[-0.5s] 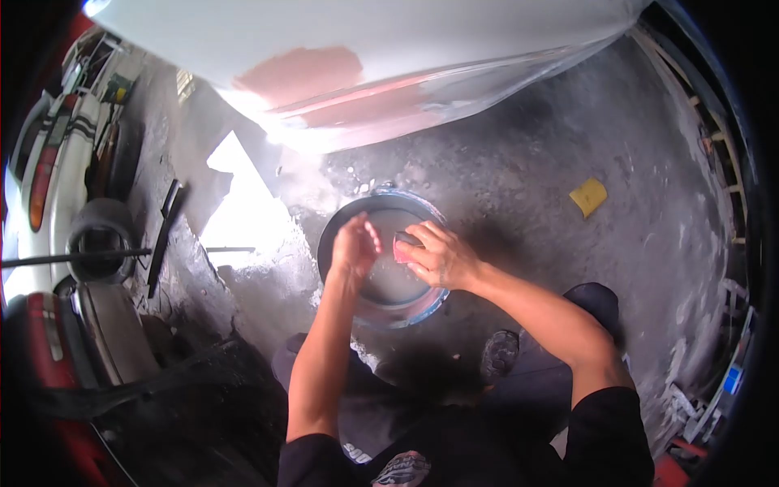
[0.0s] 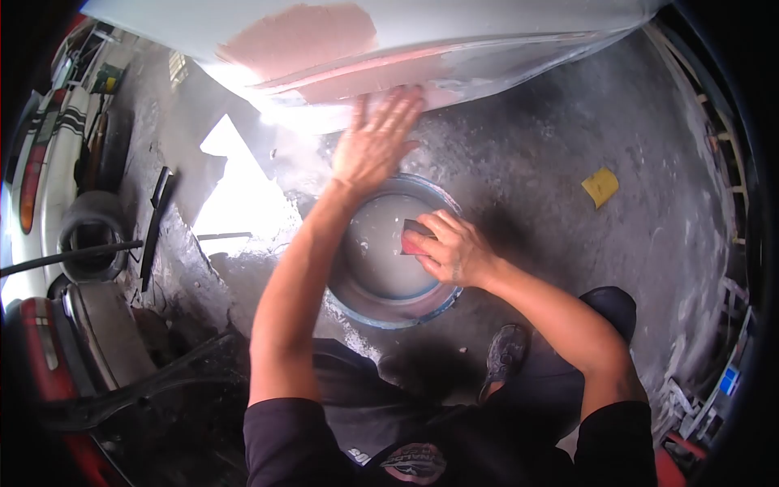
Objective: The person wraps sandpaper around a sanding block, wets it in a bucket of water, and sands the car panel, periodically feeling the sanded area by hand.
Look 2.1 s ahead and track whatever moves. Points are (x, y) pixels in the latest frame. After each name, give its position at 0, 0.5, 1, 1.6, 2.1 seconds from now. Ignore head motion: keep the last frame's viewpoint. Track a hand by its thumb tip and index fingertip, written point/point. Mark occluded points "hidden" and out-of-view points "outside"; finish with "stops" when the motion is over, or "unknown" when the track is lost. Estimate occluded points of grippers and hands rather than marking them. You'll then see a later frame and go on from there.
left hand: (419, 139)/(424, 96) (367, 155)/(377, 117) (332, 148)/(364, 124) (358, 169)/(377, 141) (351, 209)/(353, 190)

